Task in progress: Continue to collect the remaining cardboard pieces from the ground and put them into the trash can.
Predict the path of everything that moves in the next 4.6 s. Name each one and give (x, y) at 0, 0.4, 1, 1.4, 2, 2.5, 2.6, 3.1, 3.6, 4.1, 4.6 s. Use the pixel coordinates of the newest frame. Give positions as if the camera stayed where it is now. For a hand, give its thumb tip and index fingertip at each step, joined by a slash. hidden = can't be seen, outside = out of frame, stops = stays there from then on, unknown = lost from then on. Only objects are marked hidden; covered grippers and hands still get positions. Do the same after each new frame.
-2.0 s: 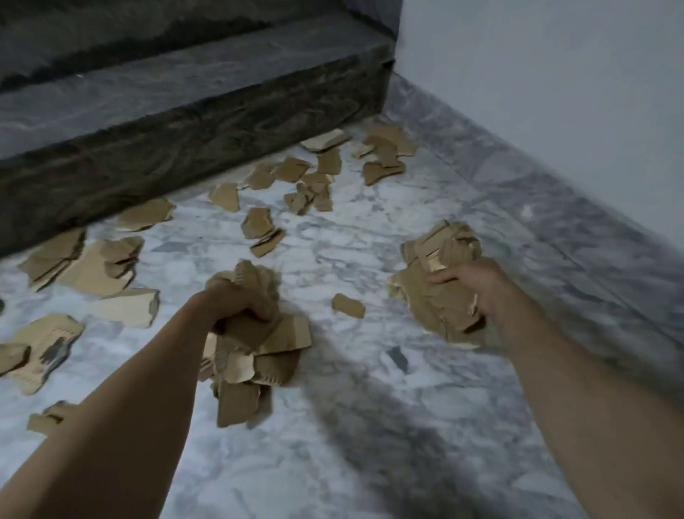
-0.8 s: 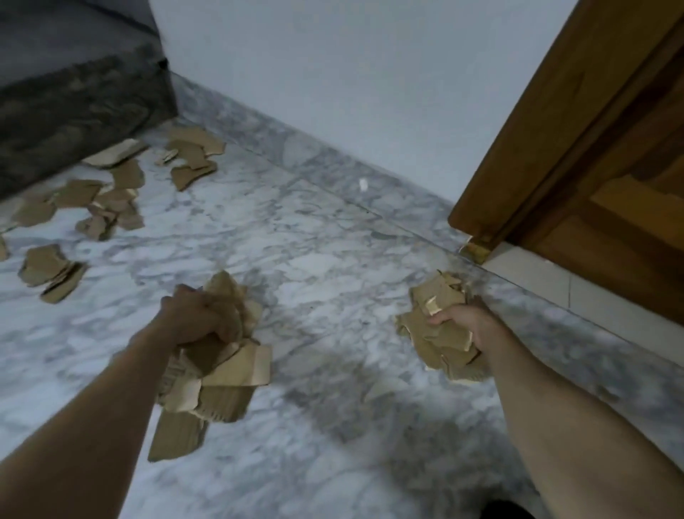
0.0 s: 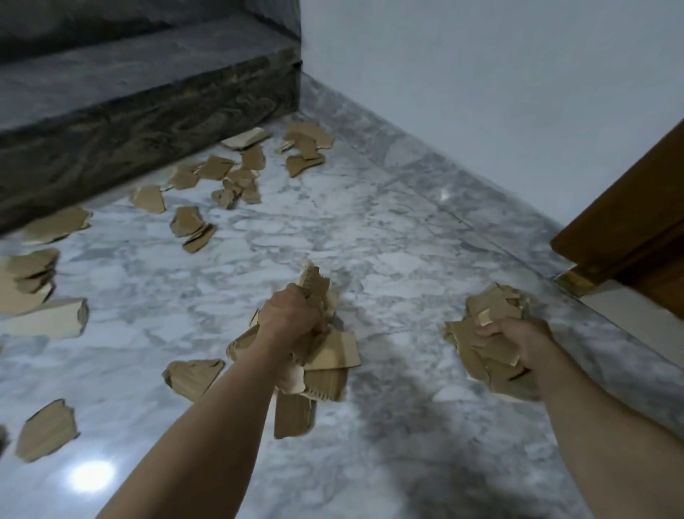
bunch of torn cardboard pieces: (305, 351) (228, 337) (174, 374) (116, 435) (133, 440) (137, 452) (136, 452) (124, 456) (182, 337) (519, 250) hidden
bunch of torn cardboard pieces: (492, 342) (386, 310) (247, 312) (269, 354) (239, 343) (213, 391) (214, 394) (216, 393) (253, 298) outside hidden
left hand: (317, 309)/(298, 302) (225, 284)/(230, 284) (142, 371)/(141, 365) (96, 410)/(66, 414) (107, 428)/(73, 430) (111, 436)/(89, 439) (111, 436)/(90, 437) (100, 434)/(90, 436) (161, 312)/(174, 305) outside unknown
right hand: (469, 335)/(489, 330) (364, 311)/(373, 306) (216, 320)/(239, 300) (230, 373)/(246, 302) (198, 362)/(215, 305) (177, 424)/(164, 348) (178, 426)/(146, 341) (152, 427)/(169, 365) (210, 289)/(231, 271) outside unknown

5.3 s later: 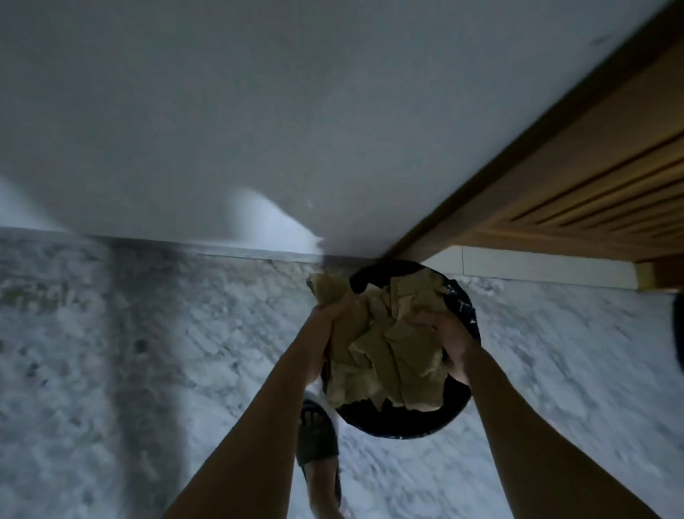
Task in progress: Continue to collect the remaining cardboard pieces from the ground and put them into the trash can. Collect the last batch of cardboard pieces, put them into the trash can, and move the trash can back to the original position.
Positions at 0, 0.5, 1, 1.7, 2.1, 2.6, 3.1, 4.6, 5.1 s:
bunch of torn cardboard pieces: (353, 342) (381, 345) (381, 345) hidden hidden hidden hidden hidden hidden
left hand: (354, 299)/(366, 312) (368, 295)/(380, 307) outside/(44, 499) outside outside outside outside outside outside
right hand: (405, 316)/(401, 310) (448, 305)/(451, 304) (67, 498)/(128, 426) outside outside outside outside outside outside

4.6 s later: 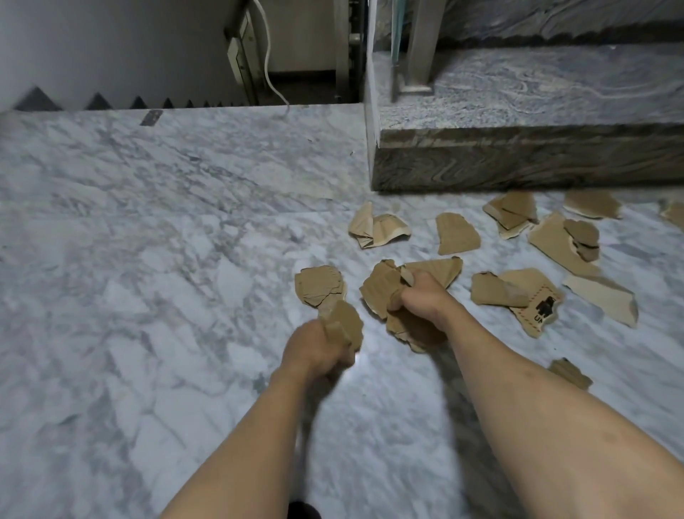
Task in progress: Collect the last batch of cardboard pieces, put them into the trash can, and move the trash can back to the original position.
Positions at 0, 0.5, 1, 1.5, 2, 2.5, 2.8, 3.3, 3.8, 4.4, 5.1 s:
cardboard scraps with printed piece: (341, 326) (337, 282) (331, 282) (336, 278) (447, 283) (455, 286) (497, 287) (535, 305) (486, 258) (474, 243) (524, 209)
stack of plain brown cardboard scraps: (398, 303) (386, 235) (367, 251) (392, 259) (502, 307) (509, 301) (608, 341) (547, 378) (601, 329) (583, 303) (584, 244)
left hand: (351, 353)/(336, 342) (340, 302)/(323, 270) (340, 301)/(315, 279) (351, 298)/(327, 284) (448, 300)/(431, 267) (468, 315)/(444, 276) (521, 319)/(488, 275) (522, 311)/(510, 278) (488, 280)/(482, 261) (481, 256)/(454, 225) (550, 225)/(514, 213)
right hand: (389, 304)/(395, 280) (381, 229)/(416, 194) (371, 262)/(378, 235) (384, 254)/(402, 216) (490, 308)/(507, 273) (506, 297)/(515, 278) (594, 337)/(610, 322) (549, 386)/(566, 360) (584, 323)/(607, 309) (581, 310)/(611, 280) (579, 247)/(598, 229)

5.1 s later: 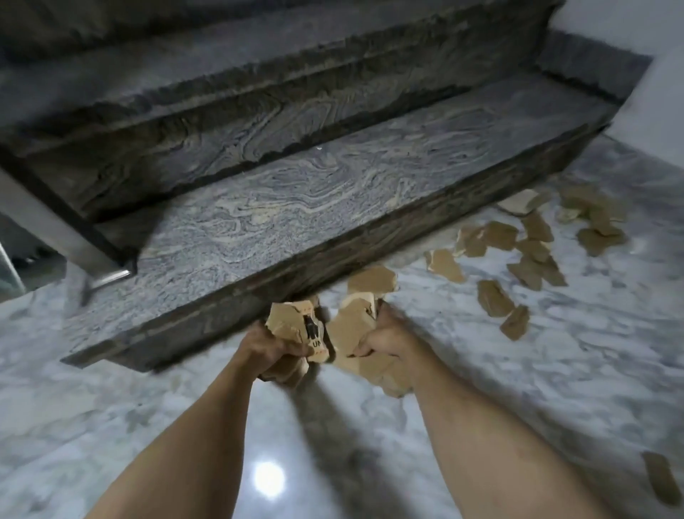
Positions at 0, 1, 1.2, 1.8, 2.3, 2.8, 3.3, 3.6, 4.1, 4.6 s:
cardboard scraps with printed piece: (294, 337) (307, 320) (309, 320) (381, 319) (554, 334) (556, 349) (567, 352) (572, 361) (566, 361) (568, 341)
stack of plain brown cardboard scraps: (366, 342) (384, 283) (367, 295) (423, 303) (640, 439) (649, 450) (641, 432) outside outside outside
left hand: (316, 353)/(294, 337) (315, 343)/(308, 326) (313, 338)/(310, 323) (394, 341)/(384, 328) (566, 354)/(538, 336) (557, 348)/(535, 318) (555, 358)/(548, 338) (564, 373)/(555, 351) (557, 371)/(557, 356) (558, 354)/(560, 344)
right hand: (354, 357)/(375, 316) (369, 296)/(383, 268) (353, 307)/(375, 272) (411, 316)/(435, 296) (630, 441)/(636, 439) (653, 444)/(663, 447) (644, 433)/(655, 425) (674, 444)/outside outside outside

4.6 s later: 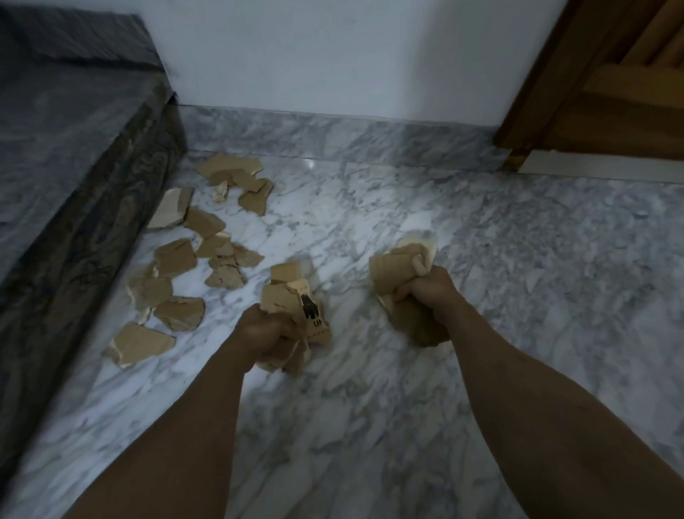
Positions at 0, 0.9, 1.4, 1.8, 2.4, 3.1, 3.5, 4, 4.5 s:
cardboard scraps with printed piece: (292, 316) (152, 328) (206, 309) (210, 314) (160, 278) (162, 267) (164, 265) (154, 267) (182, 226)
stack of plain brown cardboard scraps: (407, 291) (221, 274) (270, 267) (270, 267) (195, 214) (206, 242) (206, 244) (259, 214) (254, 201)
left hand: (295, 334)/(290, 324) (171, 340)/(146, 333) (205, 320)/(190, 289) (200, 316)/(175, 308) (165, 294)/(154, 296) (190, 272)/(156, 278) (180, 263)/(170, 269) (172, 268)/(165, 269) (197, 226)/(168, 229)
right hand: (394, 298)/(402, 279) (216, 291)/(232, 247) (256, 280)/(274, 264) (251, 280)/(271, 260) (175, 228)/(197, 209) (199, 248)/(212, 226) (199, 254)/(211, 226) (252, 234)/(261, 221) (236, 205)/(267, 165)

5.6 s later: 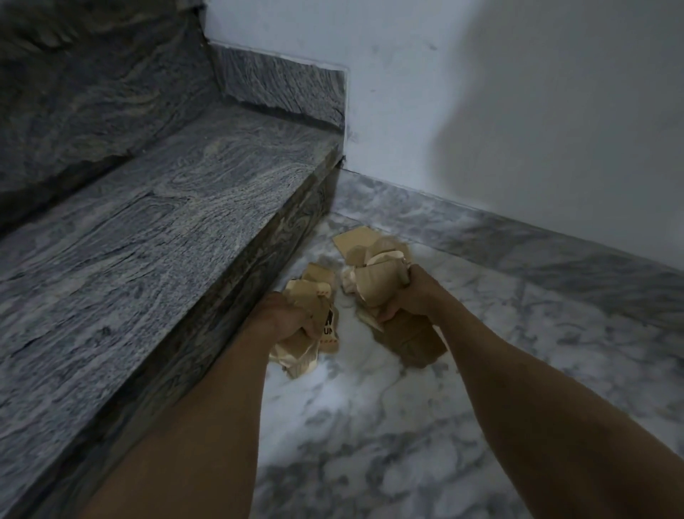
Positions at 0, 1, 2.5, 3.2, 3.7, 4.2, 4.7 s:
cardboard scraps with printed piece: (307, 319) (305, 306) (305, 304) (308, 302) (310, 309) stops
stack of plain brown cardboard scraps: (392, 302) (356, 281) (384, 284) (353, 231) (334, 241) (329, 245) (325, 243)
left hand: (328, 335)/(301, 318) (326, 312)/(306, 303) (327, 312)/(304, 301) (333, 300)/(303, 293) (334, 306)/(300, 298) (342, 300)/(305, 315) (335, 304)/(297, 300)
right hand: (376, 317)/(393, 280) (349, 296)/(367, 254) (354, 293)/(401, 265) (331, 228)/(357, 234) (308, 242)/(332, 243) (311, 248)/(326, 255) (303, 234)/(316, 244)

